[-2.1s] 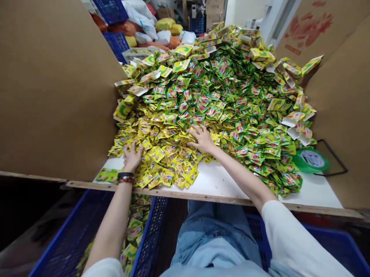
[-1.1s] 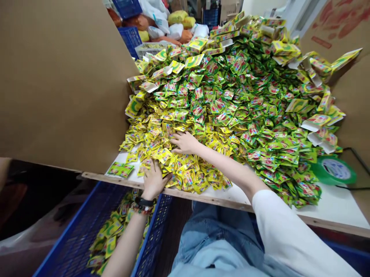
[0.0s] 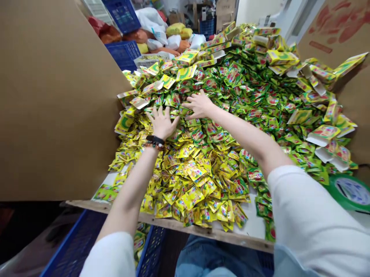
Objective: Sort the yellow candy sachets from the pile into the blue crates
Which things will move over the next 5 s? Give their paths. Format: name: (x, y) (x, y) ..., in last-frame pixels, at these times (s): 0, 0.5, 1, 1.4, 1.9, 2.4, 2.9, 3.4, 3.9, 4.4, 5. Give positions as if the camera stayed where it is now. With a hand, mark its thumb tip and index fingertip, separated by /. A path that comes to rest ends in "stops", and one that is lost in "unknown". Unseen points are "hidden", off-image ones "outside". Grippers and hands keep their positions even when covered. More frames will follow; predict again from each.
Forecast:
heap of yellow candy sachets: (179, 175) (172, 169) stops
heap of green candy sachets: (251, 118) (257, 129) (263, 140) (267, 143) (264, 142) (263, 144) (266, 146) (268, 146) (262, 152) stops
left hand: (178, 117)/(170, 108) (230, 134)/(231, 120) (270, 178)/(277, 167) (286, 199)/(281, 183) (242, 118)/(235, 107) (270, 153)/(269, 139) (292, 189)/(301, 171) (255, 170)/(247, 152) (141, 124)/(130, 119) (135, 117)/(132, 119) (132, 79)/(128, 85)
right hand: (184, 119)/(181, 106) (242, 130)/(237, 124) (276, 170)/(276, 162) (253, 103)/(251, 92) (258, 126)/(255, 115) (278, 156)/(274, 142) (293, 167)/(285, 150) (281, 174)/(276, 160) (249, 147)/(246, 145) (238, 154)/(235, 154) (236, 154)/(232, 154)

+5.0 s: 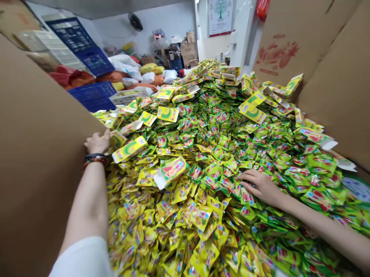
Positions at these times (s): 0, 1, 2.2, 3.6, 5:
left hand: (113, 123)/(107, 129) (130, 132)/(128, 125) (134, 128)/(123, 131) (168, 89)/(167, 88) (231, 248)/(231, 244)

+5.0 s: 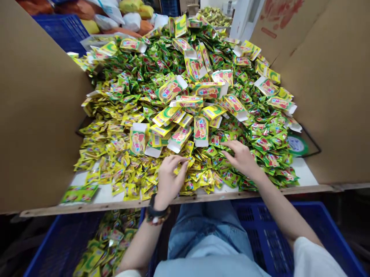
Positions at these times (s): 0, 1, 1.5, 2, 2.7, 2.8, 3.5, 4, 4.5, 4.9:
yellow candy carton with watermelon print: (201, 130) (201, 130) (202, 130) (212, 167) (215, 189) (217, 189) (216, 191) (212, 201) hidden hidden
small bunch of candy sachets: hidden (220, 168) (237, 165) (242, 170) hidden hidden hidden hidden hidden hidden
small bunch of candy sachets: hidden hidden hidden hidden hidden hidden hidden hidden (219, 155) (205, 183)
left hand: (187, 162)/(189, 162) (191, 160)/(195, 158) (202, 138)/(214, 139) (214, 176)/(215, 158) (220, 191)/(215, 177) (220, 192)/(216, 176) (222, 194)/(217, 180) (218, 204)/(210, 190) (174, 198)/(174, 192) (195, 181)/(195, 178)
right hand: (225, 150)/(218, 145) (214, 172)/(215, 171) (232, 164)/(234, 158) (242, 171)/(242, 165) (220, 189)/(208, 181) (223, 191)/(210, 183) (217, 195)/(214, 183) (216, 203)/(208, 190) (218, 154)/(217, 155) (214, 185)/(211, 186)

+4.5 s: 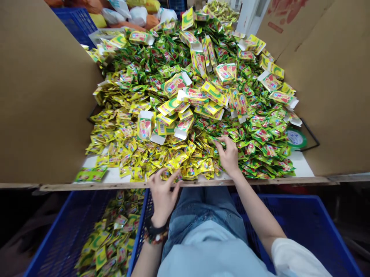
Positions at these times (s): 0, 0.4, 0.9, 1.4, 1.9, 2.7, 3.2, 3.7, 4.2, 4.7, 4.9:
yellow candy carton with watermelon print: (166, 119) (166, 119) (166, 119) (166, 119) (172, 139) (210, 175) (210, 173) (207, 176) (207, 176) hidden hidden
small bunch of candy sachets: (219, 142) (204, 165) (200, 168) (222, 166) (228, 160) (220, 171) hidden hidden hidden hidden hidden
left hand: (176, 179)/(175, 175) (195, 163)/(195, 161) (202, 172)/(195, 165) (167, 127)/(158, 115) (165, 143)/(165, 145) (210, 180)/(210, 166) (216, 176)/(210, 163) (215, 178)/(207, 165) (212, 176)/(207, 163) unknown
right hand: (217, 141)/(216, 142) (212, 167)/(209, 168) (204, 169)/(205, 158) (219, 167)/(219, 162) (226, 160)/(225, 156) (223, 169)/(214, 168) (212, 168)/(207, 163) (208, 176)/(203, 165) (208, 174)/(203, 166) (222, 165)/(221, 152) (227, 162)/(220, 153)

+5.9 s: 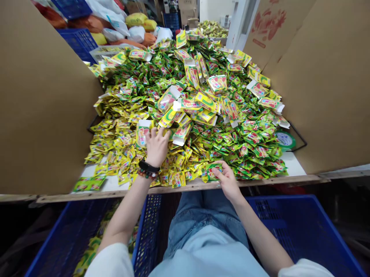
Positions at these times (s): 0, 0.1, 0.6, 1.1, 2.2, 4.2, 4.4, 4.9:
yellow candy carton with watermelon print: (164, 133) (164, 133) (165, 129) (204, 170) (205, 178) hidden hidden hidden
yellow candy carton with watermelon print: (182, 133) (182, 133) (182, 133) (182, 133) (182, 133) (182, 133) (182, 133) (193, 138)
small bunch of candy sachets: hidden hidden hidden hidden hidden (203, 177) (206, 177) (220, 171)
left hand: (165, 141)/(172, 132) (165, 139)/(172, 133) (165, 134)/(168, 123) (207, 173)/(202, 161) (213, 181)/(203, 167) (197, 179)/(199, 172) (202, 179)/(206, 172) (197, 158)/(203, 149)
right hand: (212, 168)/(214, 165) (215, 167)/(216, 163) (218, 165)/(220, 162) (210, 162)/(206, 160) (205, 178)/(200, 170) (197, 180)/(198, 176) (201, 181)/(206, 168) (219, 169)/(217, 167)

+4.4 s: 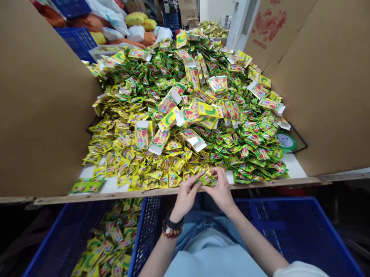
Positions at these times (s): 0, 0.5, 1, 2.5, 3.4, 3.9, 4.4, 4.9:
yellow candy carton with watermelon print: (194, 139) (193, 140) (201, 160) (214, 180) (206, 183) (64, 239) hidden hidden
small bunch of candy sachets: (206, 179) (220, 174) (232, 169) hidden hidden hidden hidden hidden
small bunch of candy sachets: hidden hidden hidden hidden hidden (228, 143) (194, 170) (237, 165)
left hand: (202, 181)/(206, 174) (197, 160)/(203, 150) (200, 165)/(207, 151) (218, 186)/(209, 172) (211, 184)/(203, 171) (177, 171)/(173, 166) (176, 170)/(177, 170) (216, 149)/(211, 143)
right hand: (201, 183)/(206, 170) (220, 172)/(218, 169) (233, 166)/(234, 162) (218, 176)/(221, 159) (212, 182)/(205, 173) (230, 142)/(224, 137) (193, 170)/(194, 167) (234, 163)/(234, 161)

